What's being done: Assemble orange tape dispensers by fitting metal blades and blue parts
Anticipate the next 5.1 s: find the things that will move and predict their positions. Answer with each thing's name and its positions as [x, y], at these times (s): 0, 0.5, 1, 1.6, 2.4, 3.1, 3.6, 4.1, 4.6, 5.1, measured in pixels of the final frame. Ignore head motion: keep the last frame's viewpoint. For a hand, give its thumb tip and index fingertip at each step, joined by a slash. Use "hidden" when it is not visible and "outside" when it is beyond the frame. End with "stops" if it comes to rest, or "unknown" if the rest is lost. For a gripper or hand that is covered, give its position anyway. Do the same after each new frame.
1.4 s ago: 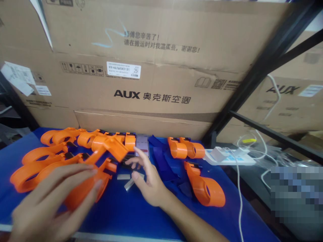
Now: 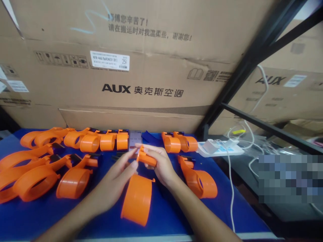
orange tape dispenser: [138, 193] [127, 179] [118, 168] [123, 174] [123, 175] [128, 174] [126, 174] [126, 177] [113, 170] [113, 168]
metal blade: [133, 173] [133, 173] [138, 159] [145, 142] [145, 143] [141, 141] [136, 141] [133, 142] [120, 136] [119, 135]
right hand: [144, 147]/[137, 146] [138, 159]/[138, 161] [138, 167]/[139, 168] [146, 144]/[148, 147] [147, 144]/[147, 147] [148, 144]/[147, 140] [146, 146]/[142, 142] [141, 149]/[137, 143] [129, 174]/[122, 167] [134, 167]/[132, 166]

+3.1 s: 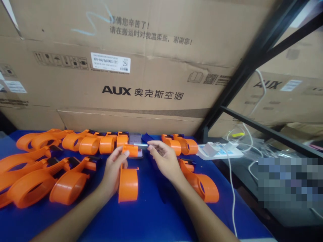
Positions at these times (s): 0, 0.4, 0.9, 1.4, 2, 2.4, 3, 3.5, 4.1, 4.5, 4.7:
orange tape dispenser: [128, 179] [126, 179] [126, 181] [112, 174] [112, 173] [128, 184] [133, 193] [126, 195] stops
metal blade: [142, 145] [136, 144] [133, 146] [120, 139] [119, 138] [132, 146] hidden hidden hidden hidden hidden
black plastic clip: hidden hidden hidden hidden hidden [141, 154] [133, 155] [136, 159] stops
left hand: [129, 151]/[126, 155] [128, 150]/[124, 158] [130, 153]/[128, 158] [113, 144]/[110, 159] [113, 145]/[108, 160] [131, 153]/[130, 153] [136, 157]/[137, 155] [133, 155]/[134, 159] [134, 156]/[133, 160] stops
right hand: [148, 147]/[147, 143] [146, 149]/[142, 145] [142, 153]/[137, 146] [129, 178]/[122, 171] [134, 170]/[132, 169] [143, 157]/[139, 151] [141, 161]/[134, 155] [159, 153]/[163, 161] [165, 197]/[168, 190] [164, 202]/[162, 198] [156, 202]/[154, 199]

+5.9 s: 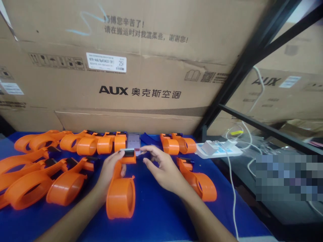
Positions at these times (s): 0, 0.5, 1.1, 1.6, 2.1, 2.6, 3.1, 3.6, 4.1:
orange tape dispenser: [121, 193] [120, 192] [121, 194] [133, 189] [129, 191] stops
left hand: [124, 150]/[127, 160] [123, 149]/[128, 148] [123, 150]/[129, 149] [132, 153]/[131, 150] [130, 157]/[130, 150] [129, 159]/[130, 152] [130, 158]/[129, 154] [129, 157]/[129, 154] [128, 159]/[129, 154]
right hand: [145, 158]/[140, 149] [142, 157]/[137, 155] [136, 156]/[130, 148] [141, 156]/[136, 147] [137, 161]/[134, 151] [138, 163]/[133, 152] [138, 164]/[133, 150] [139, 165]/[134, 148] [138, 164]/[135, 147]

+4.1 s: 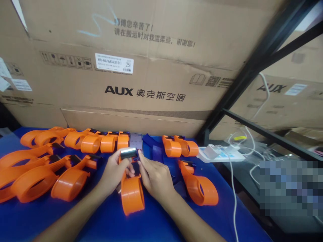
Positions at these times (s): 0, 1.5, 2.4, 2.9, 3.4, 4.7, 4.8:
orange tape dispenser: [132, 191] [129, 197] [124, 181] [126, 180] [122, 179] [141, 176] [141, 177]
small blue plastic part: [138, 155] [138, 160] [123, 147] [119, 147] [111, 146] hidden hidden
blue plastic guard plate: [157, 153] hidden [157, 152] [152, 145] [144, 150] [146, 159] [146, 159]
left hand: [131, 159]/[132, 154] [142, 163]/[144, 152] [125, 145]/[132, 148] [121, 144]/[134, 148] [113, 144]/[132, 147] [132, 158]/[129, 145] [133, 158]/[129, 145]
right hand: [141, 164]/[139, 148] [142, 158]/[149, 155] [152, 164]/[156, 162] [154, 155]/[156, 159] [158, 152]/[158, 155] [143, 164]/[146, 146] [142, 164]/[145, 147]

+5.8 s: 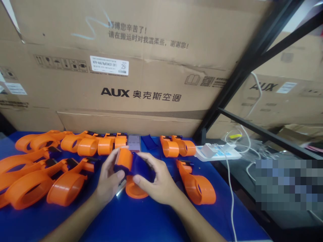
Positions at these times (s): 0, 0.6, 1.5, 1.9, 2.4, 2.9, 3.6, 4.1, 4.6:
orange tape dispenser: [132, 177] [125, 163] [124, 161] [124, 159] [124, 158] [126, 158] [137, 176] [83, 188] [91, 187]
black plastic clip: hidden hidden hidden hidden hidden hidden [135, 148] [108, 161] [107, 168]
blue plastic guard plate: [142, 167] [137, 176] [136, 177] [135, 175] [135, 174] [140, 169] hidden hidden hidden
left hand: [123, 168]/[122, 148] [130, 171]/[123, 152] [131, 171]/[123, 159] [129, 168]/[121, 159] [128, 166]/[120, 155] [129, 173]/[123, 151] [146, 191]/[137, 152] [82, 188]/[87, 164] [95, 188]/[101, 172]
right hand: [134, 176]/[135, 154] [130, 190]/[135, 159] [130, 189]/[135, 159] [128, 184]/[135, 157] [129, 182]/[136, 154] [135, 177]/[142, 152] [148, 158]/[145, 170] [120, 200]/[113, 183] [131, 180]/[132, 183]

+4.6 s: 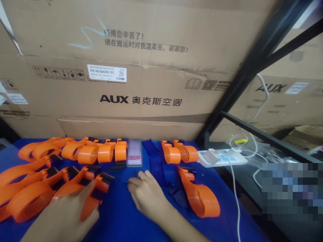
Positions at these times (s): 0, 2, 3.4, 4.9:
orange tape dispenser: [90, 200] [73, 192] stops
orange tape dispenser: [28, 151] [41, 135] [133, 222] [148, 224]
orange tape dispenser: [45, 149] [49, 145] [87, 214] [88, 198]
black plastic clip: [106, 177] [109, 171] hidden hidden
left hand: [94, 200]/[100, 182] [46, 138]/[43, 135] [91, 214]/[100, 190] [140, 185]/[149, 188]
right hand: [131, 190]/[132, 192] [135, 176]/[133, 179] [142, 175]/[140, 175] [147, 165]/[140, 161]

